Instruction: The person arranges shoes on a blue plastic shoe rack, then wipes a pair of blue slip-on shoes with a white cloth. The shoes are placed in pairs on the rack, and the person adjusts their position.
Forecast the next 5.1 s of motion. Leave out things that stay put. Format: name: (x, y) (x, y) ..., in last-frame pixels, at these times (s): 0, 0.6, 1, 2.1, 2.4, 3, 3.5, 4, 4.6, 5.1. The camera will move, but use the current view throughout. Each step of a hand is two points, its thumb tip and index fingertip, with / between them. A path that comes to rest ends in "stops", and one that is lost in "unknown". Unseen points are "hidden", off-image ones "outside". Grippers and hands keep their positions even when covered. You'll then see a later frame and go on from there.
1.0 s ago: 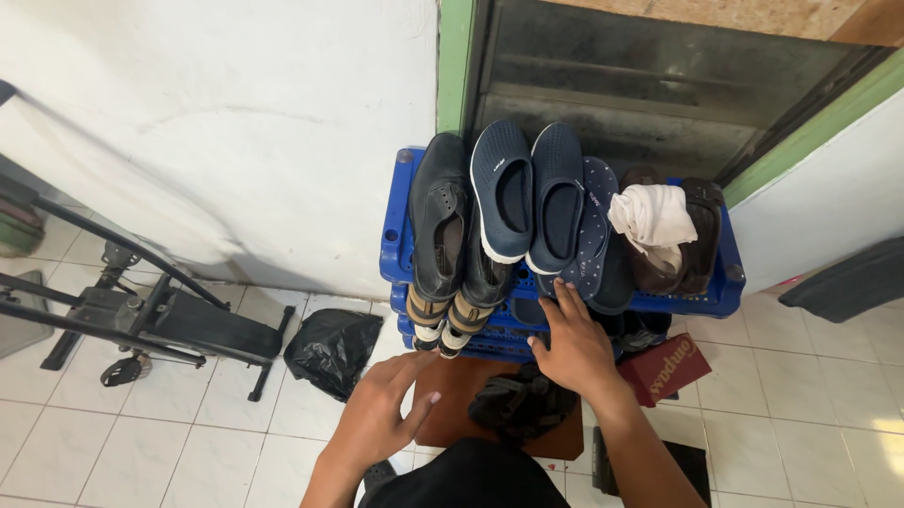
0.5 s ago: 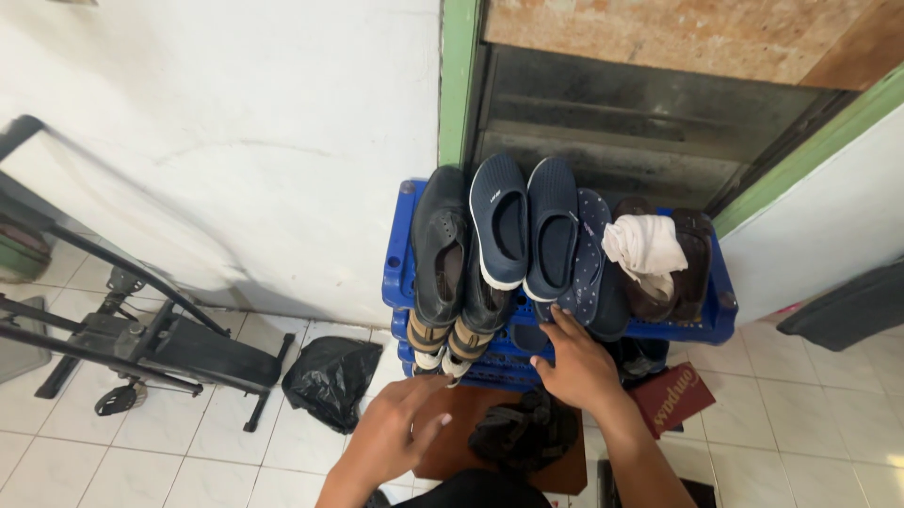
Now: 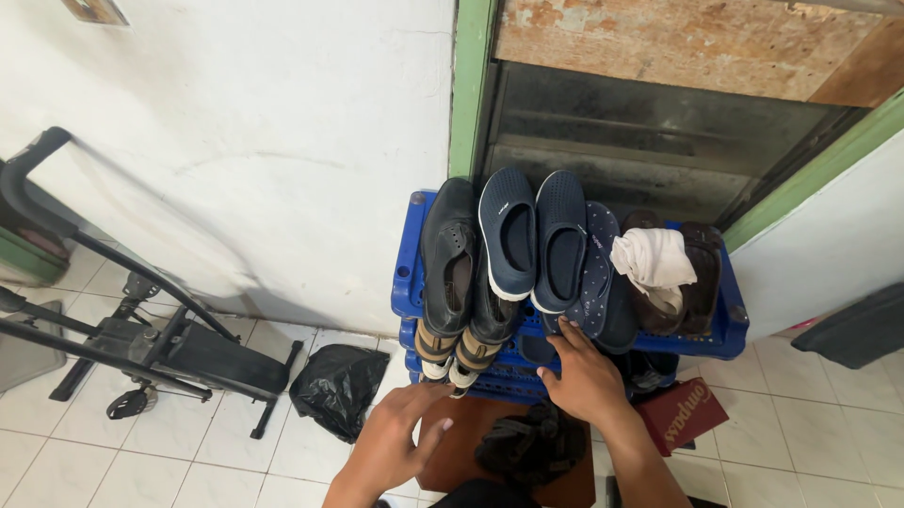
left hand: (447, 421)/(453, 387) (450, 420)/(455, 389) (445, 419)/(451, 388) (441, 416)/(446, 387) (444, 413)/(447, 383) (445, 409)/(450, 384) (440, 398)/(446, 376) (439, 391)/(442, 366) (428, 398)/(434, 374) (432, 389)/(439, 380)

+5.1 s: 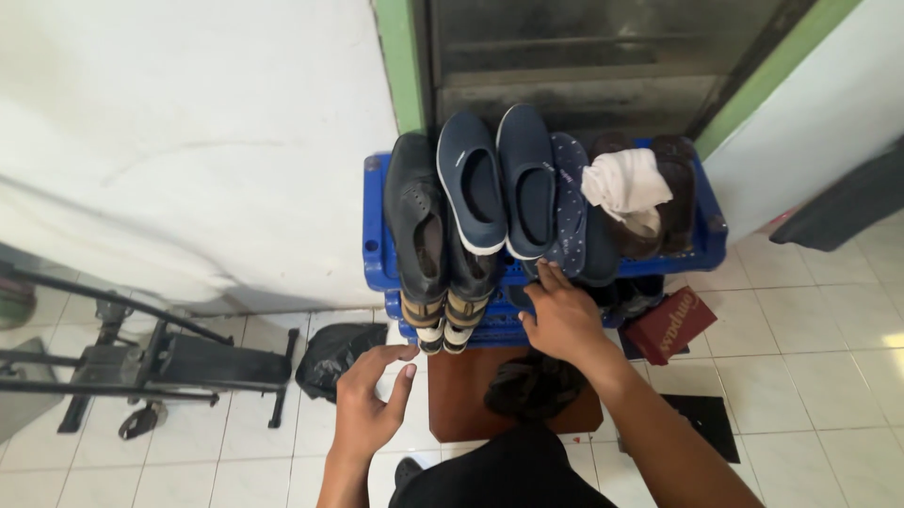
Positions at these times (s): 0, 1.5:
left hand: (408, 365)/(414, 354) (411, 402)/(354, 393)
right hand: (522, 315)/(528, 291) (506, 364)/(455, 321)

